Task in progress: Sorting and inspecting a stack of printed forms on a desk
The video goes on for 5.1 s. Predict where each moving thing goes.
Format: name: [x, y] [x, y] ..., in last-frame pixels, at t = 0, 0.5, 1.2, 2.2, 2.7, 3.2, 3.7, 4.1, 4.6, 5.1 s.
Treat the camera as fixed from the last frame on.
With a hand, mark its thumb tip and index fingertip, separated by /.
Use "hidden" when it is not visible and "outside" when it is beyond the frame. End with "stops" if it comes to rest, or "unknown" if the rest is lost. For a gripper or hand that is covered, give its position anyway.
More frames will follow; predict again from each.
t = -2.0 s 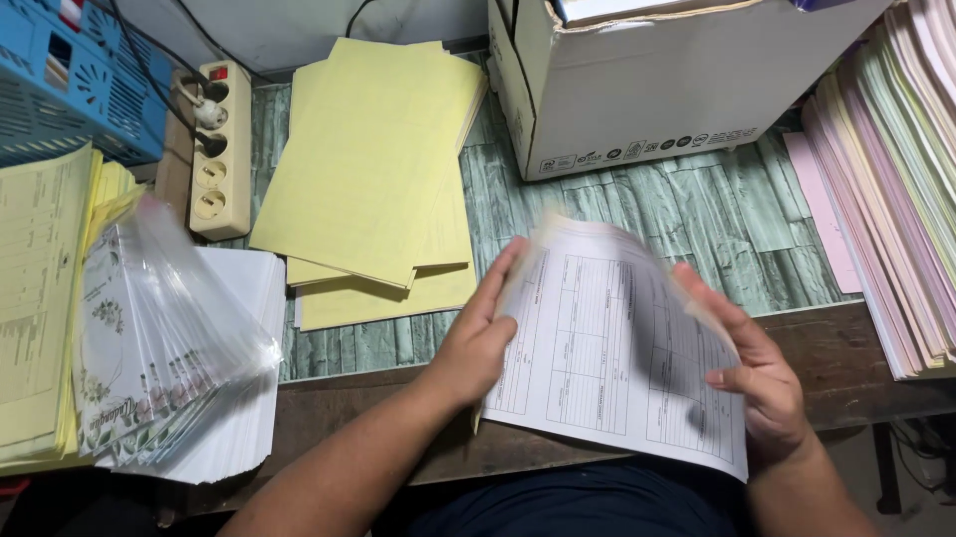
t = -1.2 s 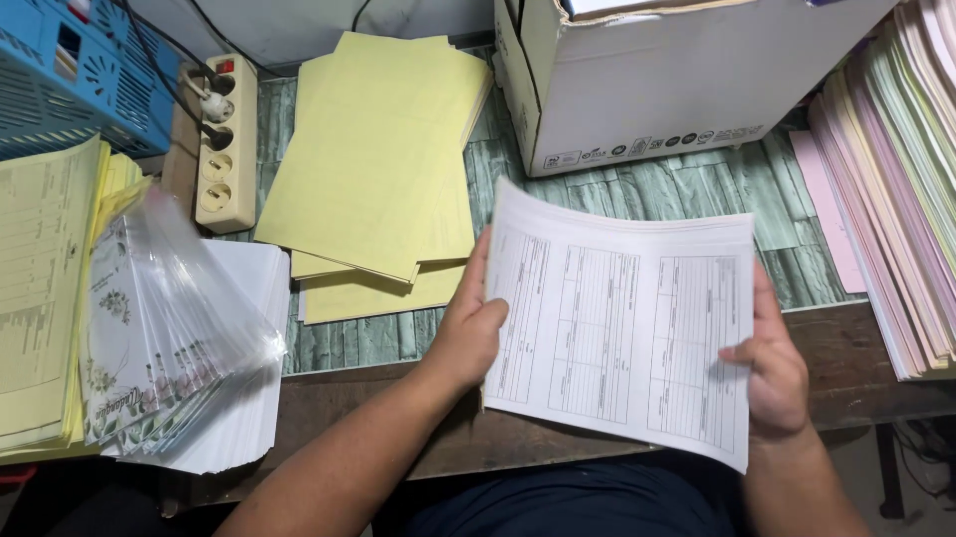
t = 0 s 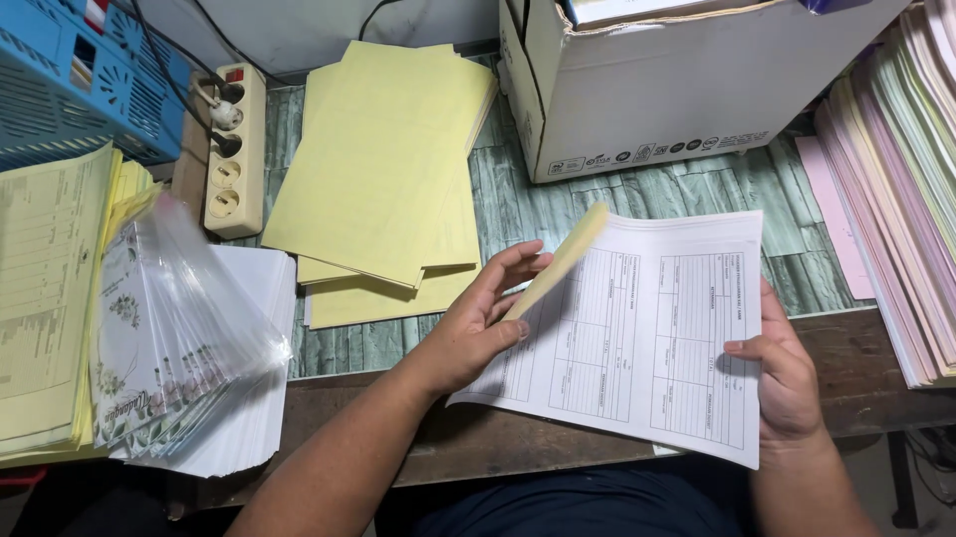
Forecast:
stack of three-section printed forms: [624, 334] [620, 333] [626, 347] [618, 332] [614, 332] [682, 278] [665, 269] [675, 266] [651, 237] [678, 256]
left hand: [521, 326]/[541, 247] [520, 290]/[529, 234] [517, 335]/[549, 258] [514, 323]/[507, 234] [495, 291]/[502, 256] [499, 290]/[488, 264] [488, 277]/[470, 253] [496, 278]/[481, 254] [487, 269]/[475, 265] [465, 259]/[457, 207]
right hand: [733, 345]/[742, 266] [727, 334]/[732, 263] [721, 359]/[724, 270] [711, 361]/[727, 261] [727, 334]/[721, 302] [803, 297]/[830, 288] [786, 305]/[849, 263] [786, 300]/[834, 274] [766, 287]/[804, 246] [821, 274]/[840, 248]

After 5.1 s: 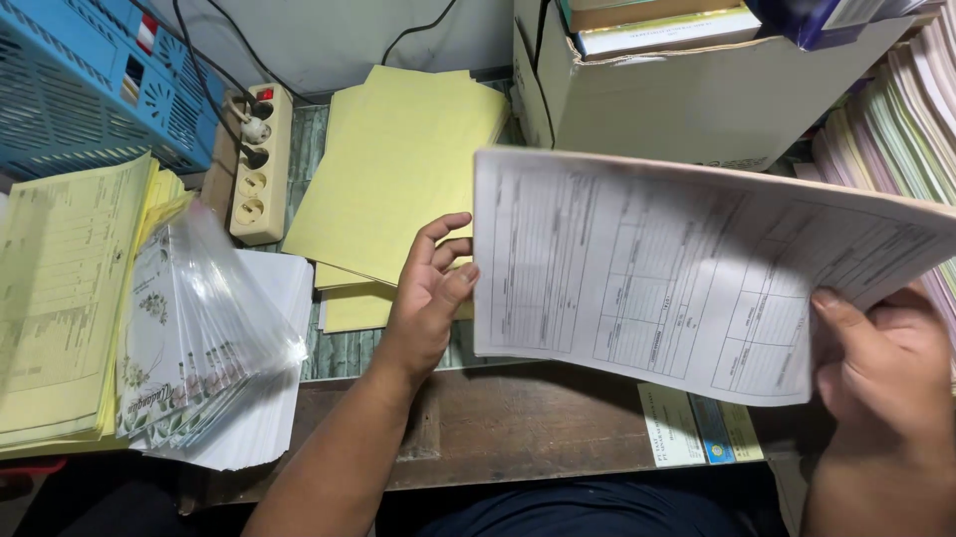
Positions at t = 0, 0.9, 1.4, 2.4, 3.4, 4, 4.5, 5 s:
stack of three-section printed forms: [675, 272] [580, 314] [641, 238] [634, 207] [624, 203] [682, 324] [697, 292] [677, 278]
left hand: [474, 269]/[468, 222] [512, 282]/[521, 267] [519, 271]/[512, 243] [520, 278]/[508, 253] [519, 282]/[498, 269] [532, 308]/[522, 291] [528, 296]/[509, 276] [529, 294]/[499, 258]
right hand: [814, 292]/[831, 268] [686, 238]/[756, 148] [703, 290]/[714, 246] [674, 276]/[683, 221] [711, 283]/[701, 255] [829, 324]/[814, 260] [794, 308]/[817, 290] [770, 311]/[819, 285]

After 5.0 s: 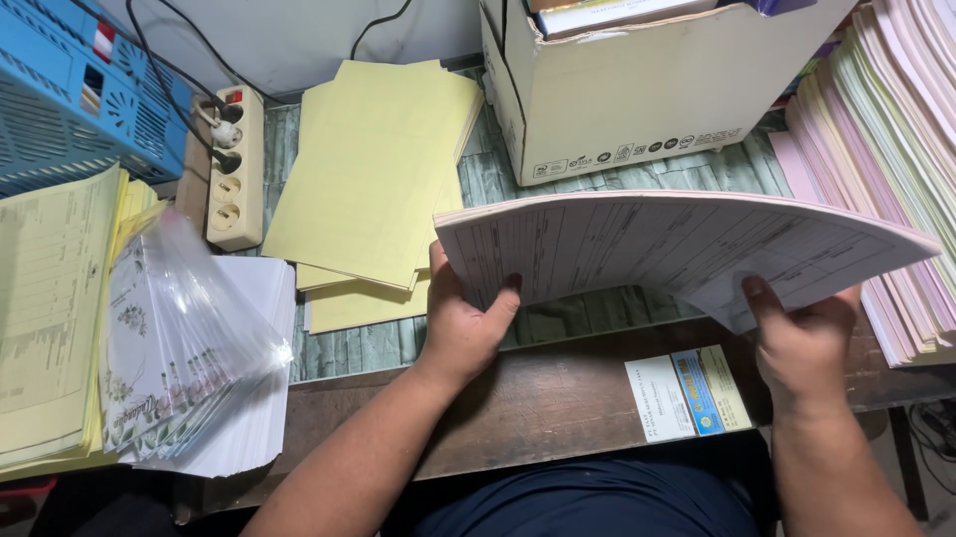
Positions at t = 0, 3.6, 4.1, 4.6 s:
stack of three-section printed forms: [657, 251] outside hidden hidden
left hand: [512, 277]/[480, 243] [532, 299]/[538, 284] [433, 247]/[403, 215] [414, 253]/[405, 219]
right hand: [753, 278]/[801, 249] [781, 377]/[761, 310] [559, 284]/[543, 274] [567, 280]/[546, 273]

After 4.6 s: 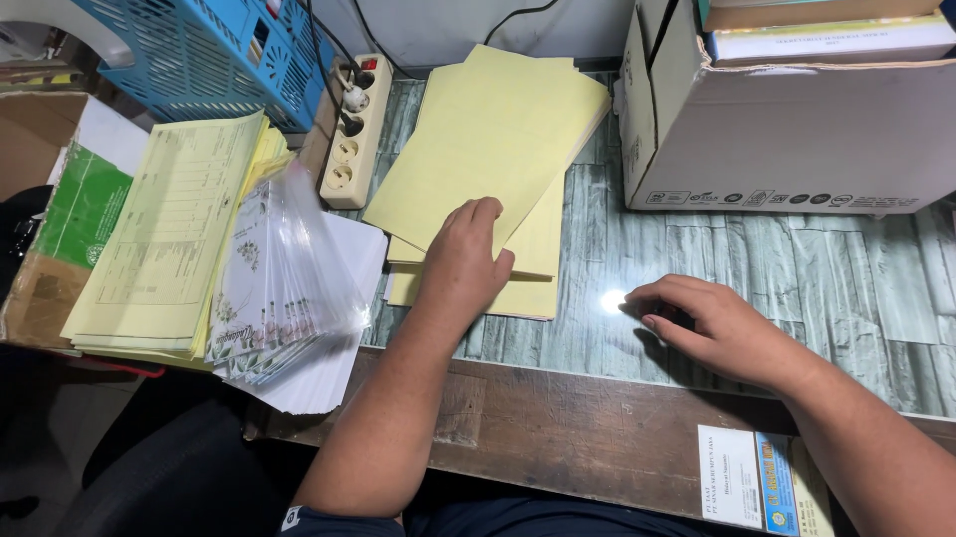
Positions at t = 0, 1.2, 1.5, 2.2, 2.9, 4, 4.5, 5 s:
stack of yellow-backed grid forms: [481, 154] [561, 323] [688, 296] [684, 384] [658, 413] [697, 411] [669, 382] [686, 382]
left hand: [498, 252]/[498, 217] [412, 291]/[388, 282] [460, 339]/[447, 325] [532, 372]/[541, 335] [542, 407]/[547, 336] [553, 391]/[562, 329] [543, 374]/[546, 323] [539, 393]/[559, 338]
right hand: [648, 319]/[627, 306] [691, 304]/[694, 259] [829, 331]/[838, 306] [829, 420]/[842, 383] [801, 494]/[811, 392] [823, 461]/[827, 390] [802, 471]/[813, 375] [832, 454]/[838, 372]

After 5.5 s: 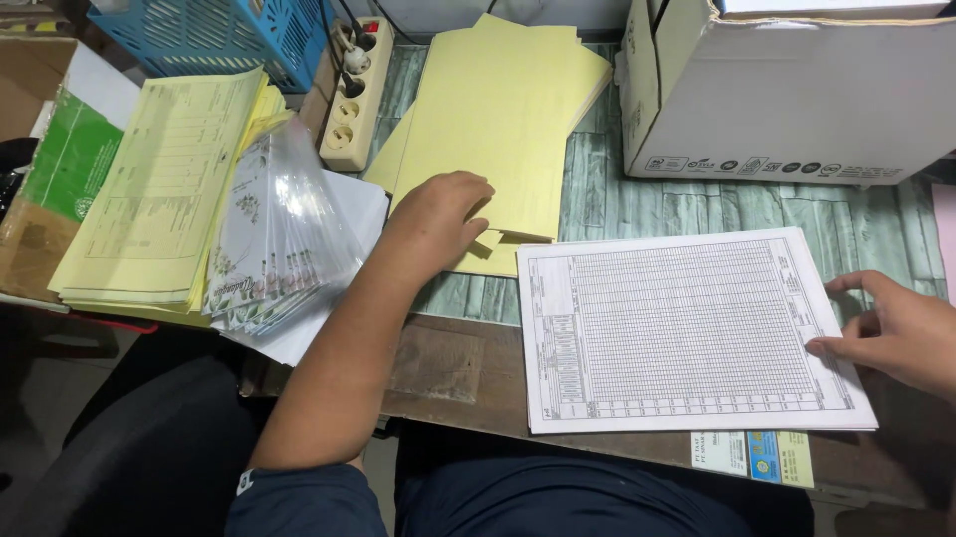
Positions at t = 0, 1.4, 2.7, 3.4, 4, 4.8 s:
stack of yellow-backed grid forms: [684, 333] [689, 326] [713, 335] hidden hidden hidden
stack of yellow-backed table forms with logo: [487, 131] [517, 126] [698, 299] [761, 218] [736, 221] [706, 277]
left hand: [481, 220]/[490, 197] [493, 207]/[495, 215] [576, 320]/[527, 235] [581, 241]/[563, 206] [566, 221]/[552, 195] [566, 265]/[566, 240]
right hand: [811, 343]/[835, 294] [814, 308]/[807, 309] [831, 283]/[831, 246] [878, 278]/[954, 234] [866, 263]/[935, 221] [826, 333]/[822, 283]

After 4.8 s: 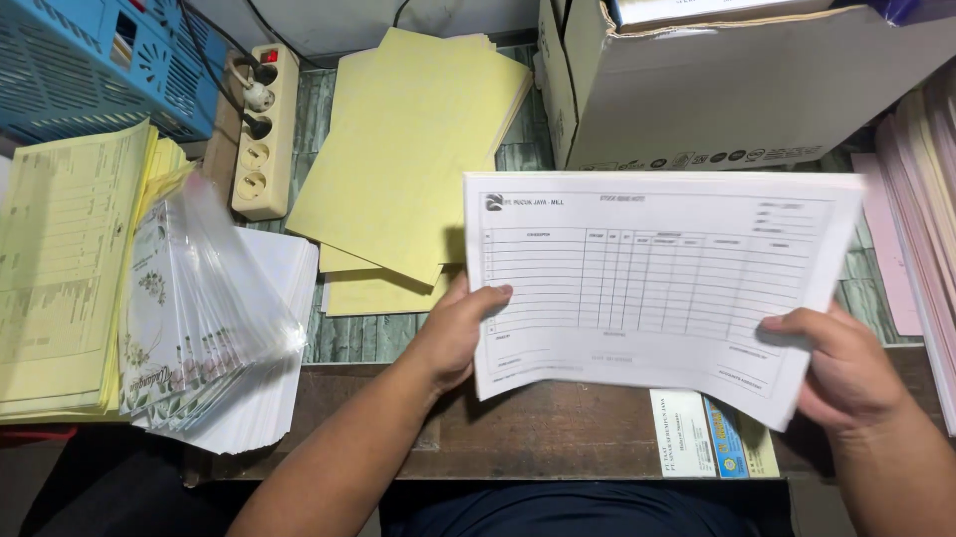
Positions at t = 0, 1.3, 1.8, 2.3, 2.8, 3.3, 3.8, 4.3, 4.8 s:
stack of yellow-backed table forms with logo: [650, 286] [651, 342] [652, 358] [636, 378] [641, 379] [632, 372] [611, 379] [630, 381] [602, 379]
left hand: [507, 300]/[506, 268] [542, 318]/[535, 265] [532, 346]/[548, 267] [544, 367]/[556, 276] [552, 385]/[567, 275] [533, 333]/[529, 258] [526, 347]/[540, 273] [547, 389]/[551, 273] [540, 347]/[535, 267]
right hand: [770, 331]/[761, 277] [780, 355]/[772, 330] [747, 399]/[742, 324] [746, 396]/[730, 330] [752, 396]/[734, 327] [741, 396]/[724, 327] [685, 449]/[694, 326] [725, 402]/[716, 316] [691, 439]/[704, 317]

